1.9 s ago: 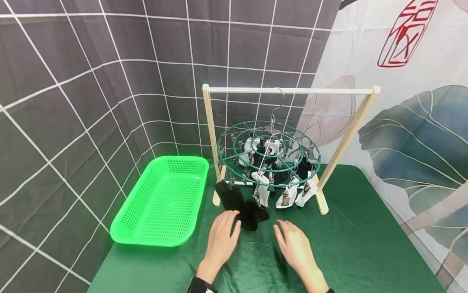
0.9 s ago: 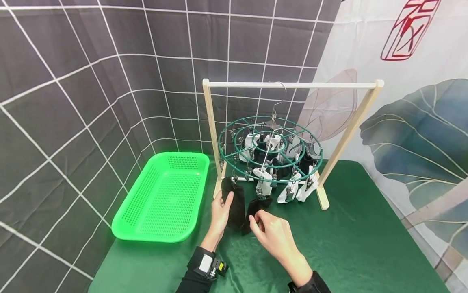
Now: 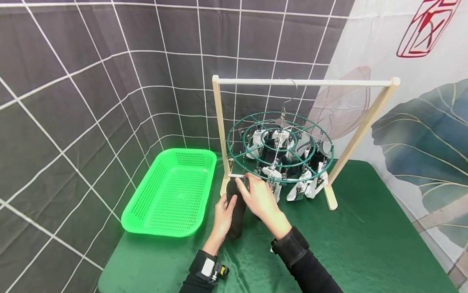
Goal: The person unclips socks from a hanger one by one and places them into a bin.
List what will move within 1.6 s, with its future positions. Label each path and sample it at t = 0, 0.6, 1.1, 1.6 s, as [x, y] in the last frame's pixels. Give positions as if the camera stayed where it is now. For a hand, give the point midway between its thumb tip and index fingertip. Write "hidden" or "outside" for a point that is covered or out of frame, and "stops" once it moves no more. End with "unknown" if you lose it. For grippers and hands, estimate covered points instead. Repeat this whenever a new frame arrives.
black sock: [237, 210] [237, 210] [237, 211] [218, 196]
left hand: [239, 195] [239, 195] [239, 196] [219, 180]
right hand: [242, 181] [247, 185] [250, 185] [252, 186]

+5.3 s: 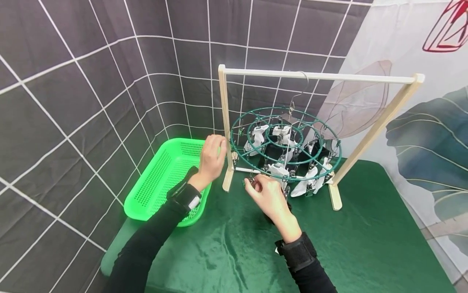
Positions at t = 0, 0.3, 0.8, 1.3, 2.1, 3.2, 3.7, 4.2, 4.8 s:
black sock: [267, 218] [267, 218] [267, 218] [267, 218] [271, 217] [262, 203] [261, 204] [261, 205] [257, 204]
left hand: [228, 142] [251, 150] [253, 152] [252, 152] [248, 148] [268, 200] [258, 200] stops
right hand: [253, 185] [253, 185] [258, 189] [279, 189] [273, 192] [277, 188] [281, 193] [287, 202] [290, 201]

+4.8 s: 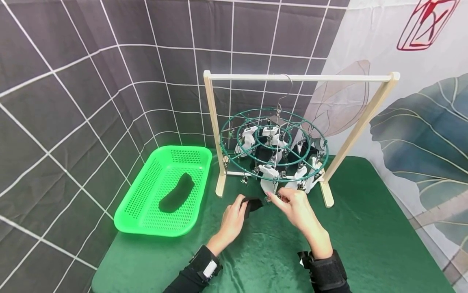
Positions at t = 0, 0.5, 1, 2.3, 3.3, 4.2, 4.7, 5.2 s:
black sock: [251, 207] [241, 196] [209, 172] [185, 191] [182, 192] [177, 193] stops
left hand: [251, 202] [238, 191] [208, 165] [181, 191] [185, 171] [250, 168] stops
right hand: [282, 201] [284, 200] [284, 201] [281, 200] [281, 199] [269, 199] [275, 159] [276, 166]

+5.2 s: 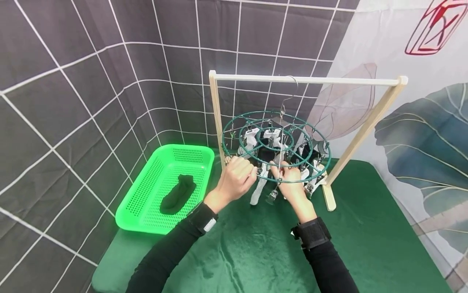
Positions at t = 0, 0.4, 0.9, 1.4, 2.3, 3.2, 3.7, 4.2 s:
white sock: [259, 186] [259, 186] [259, 190] [260, 197] [244, 203] [181, 188] [184, 191] [184, 191]
left hand: [255, 172] [245, 173] [256, 176] [269, 185] [249, 191] [184, 176] [182, 183] [183, 184]

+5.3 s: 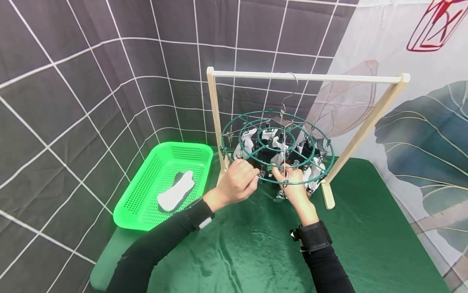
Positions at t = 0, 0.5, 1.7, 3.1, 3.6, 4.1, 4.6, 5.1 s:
white sock: hidden hidden [286, 206] [286, 206] [286, 206] [265, 215] [255, 213] [254, 210]
left hand: [259, 175] [252, 171] [240, 162] [228, 150] [249, 187] [270, 201] [259, 194] [257, 193]
right hand: [280, 167] [276, 179] [303, 171] [292, 182] [284, 180] [281, 178] [284, 183] [285, 186]

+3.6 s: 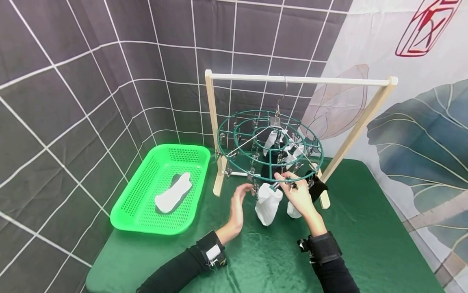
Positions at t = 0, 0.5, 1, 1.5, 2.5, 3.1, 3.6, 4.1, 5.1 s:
white sock: [267, 204] [264, 210] [254, 208] [252, 207] [199, 184] [179, 190] [181, 188] [180, 186] [182, 191]
left hand: [246, 187] [267, 200] [256, 194] [254, 193] [203, 169] [181, 174] [181, 178] [177, 177] [196, 152]

